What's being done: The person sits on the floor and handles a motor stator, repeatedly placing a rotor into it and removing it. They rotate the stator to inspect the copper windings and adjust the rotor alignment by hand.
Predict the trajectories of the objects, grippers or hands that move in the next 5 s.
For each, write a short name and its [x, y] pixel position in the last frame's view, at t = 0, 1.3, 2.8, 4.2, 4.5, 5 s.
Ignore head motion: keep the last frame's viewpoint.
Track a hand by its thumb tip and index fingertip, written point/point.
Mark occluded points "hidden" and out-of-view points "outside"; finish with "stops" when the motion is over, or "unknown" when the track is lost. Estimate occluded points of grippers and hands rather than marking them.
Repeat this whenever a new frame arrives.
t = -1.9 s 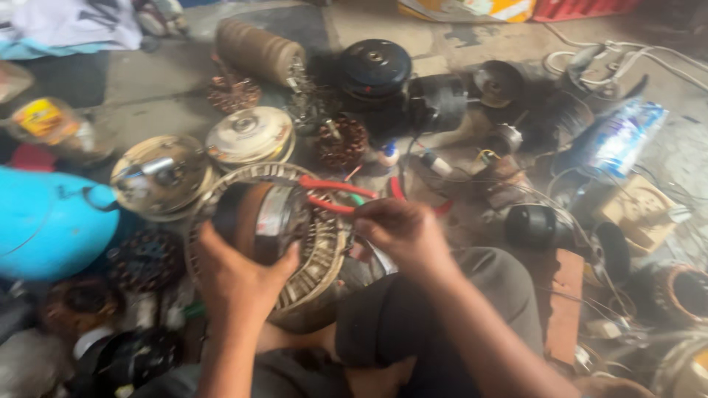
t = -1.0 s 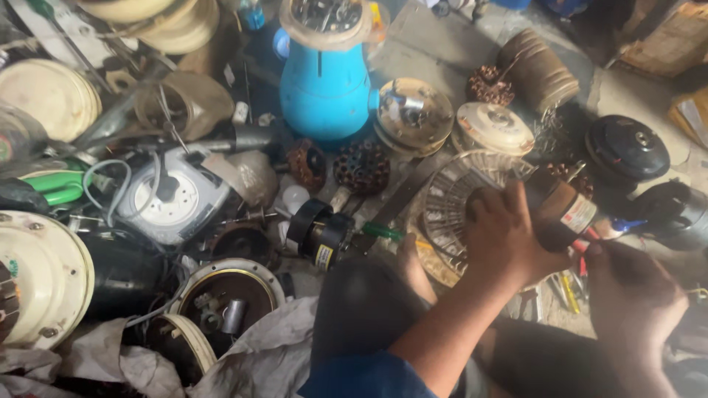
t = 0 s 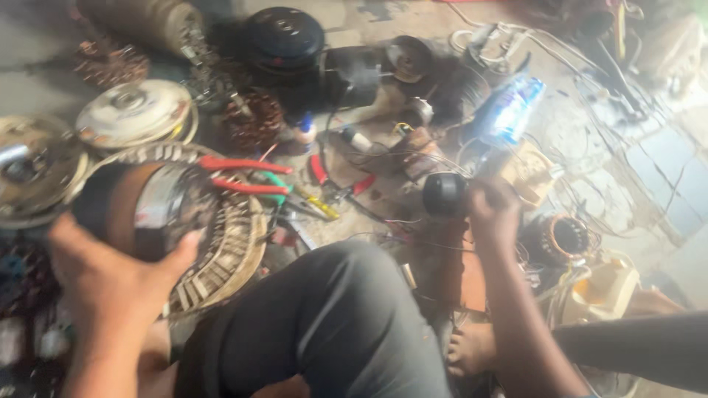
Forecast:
black motor with brown band and label: [144, 210] [153, 227] stops
left hand: [190, 242]/[68, 218] [210, 241]/[85, 247] [209, 240]/[74, 250] [212, 243]/[85, 246] stops
right hand: [473, 186]/[474, 178] [246, 227]/[236, 217] [206, 222]/[187, 184] [196, 218]/[182, 189] [202, 216]/[195, 189] [195, 222]/[189, 192]

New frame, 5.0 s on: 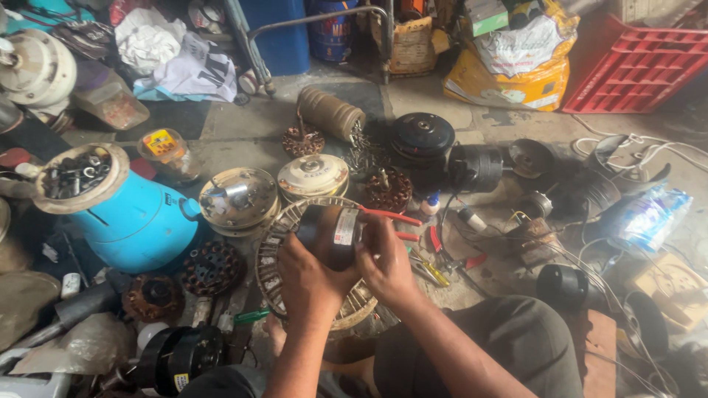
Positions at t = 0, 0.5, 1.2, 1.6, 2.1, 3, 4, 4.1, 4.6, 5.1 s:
left hand: [360, 256]/[291, 233] [361, 258]/[293, 234] [359, 256]/[290, 234] [360, 256]/[290, 233] [359, 255]/[290, 232] [358, 257]/[289, 234] [356, 271]/[290, 231] [356, 270]/[288, 230] [354, 271]/[288, 233] [96, 326]/[89, 296]
right hand: [359, 238]/[361, 217] [357, 239]/[355, 221] [355, 238]/[354, 216] [359, 238]/[364, 237] [354, 245]/[358, 238] [352, 241]/[361, 244] [351, 239]/[361, 244] [349, 243]/[359, 240] [345, 239]/[355, 244] [334, 253]/[339, 195]

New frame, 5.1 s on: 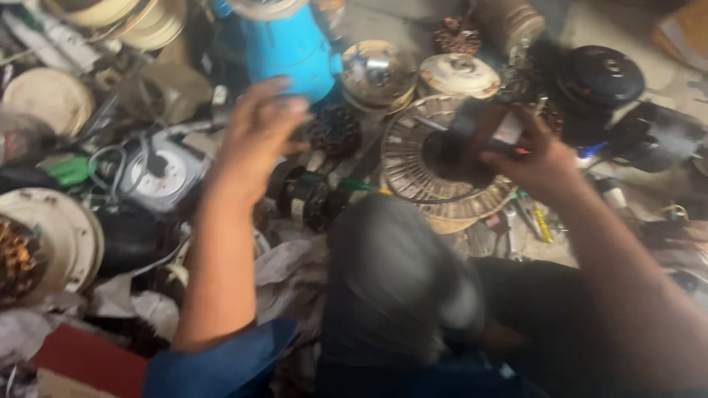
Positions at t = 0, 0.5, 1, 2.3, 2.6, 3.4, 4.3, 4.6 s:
black motor with brown band and label: [485, 138] [486, 128] [489, 138] [507, 146] stops
long thin brass bolt: hidden hidden hidden [472, 233] [489, 235] [535, 219] hidden hidden
left hand: [305, 120]/[298, 98] [314, 271]/[310, 251] [357, 208]/[353, 204] [470, 207]/[465, 208] [487, 219]/[478, 220] [492, 212]/[501, 216] [524, 185]/[473, 126] [521, 188]/[475, 123]
right hand: [487, 164]/[521, 109] [497, 151]/[528, 94] [495, 158]/[524, 101] [491, 245]/[499, 240] [496, 257]/[494, 244] [536, 229]/[518, 225] [534, 158]/[535, 155] [532, 166]/[534, 154]

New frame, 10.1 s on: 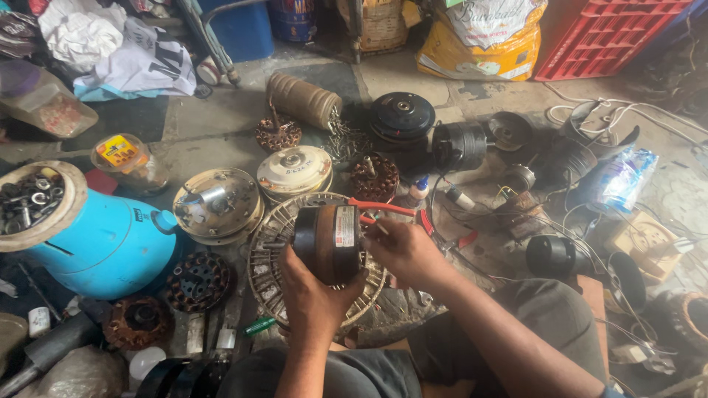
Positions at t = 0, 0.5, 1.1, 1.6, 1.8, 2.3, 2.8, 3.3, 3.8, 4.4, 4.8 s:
long thin brass bolt: [382, 228] [381, 230] [388, 229] [391, 230] [398, 227] [389, 229] [399, 229] hidden hidden [268, 246] [288, 241]
left hand: [366, 273]/[290, 240] [366, 273]/[290, 240] [368, 273]/[292, 241] [368, 272]/[292, 242] [368, 274]/[293, 241] [368, 273]/[292, 240] [370, 274]/[294, 241] [339, 307]/[347, 289] [409, 324]/[400, 318] [285, 266]/[287, 249] [292, 267]/[291, 246]
right hand: [372, 243]/[371, 237] [377, 239]/[373, 236] [376, 240]/[381, 245] [376, 240]/[379, 244] [376, 244]/[377, 244] [372, 243]/[375, 239] [378, 252]/[382, 246] [375, 275]/[380, 264] [412, 286]/[395, 285] [419, 263]/[410, 256] [391, 235]/[386, 234]

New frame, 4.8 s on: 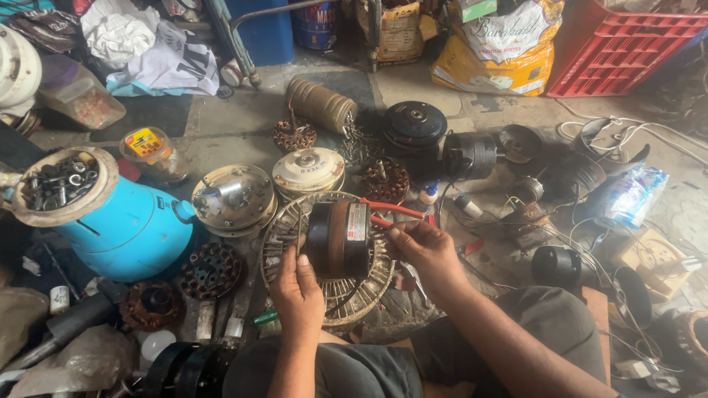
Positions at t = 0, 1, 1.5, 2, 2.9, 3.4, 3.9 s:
right hand: [397, 232]/[392, 231] [384, 245]/[384, 238] [384, 226]/[384, 240] [385, 233]/[383, 220] [382, 226]/[384, 238] [384, 230]/[388, 241] [381, 243]/[382, 231]

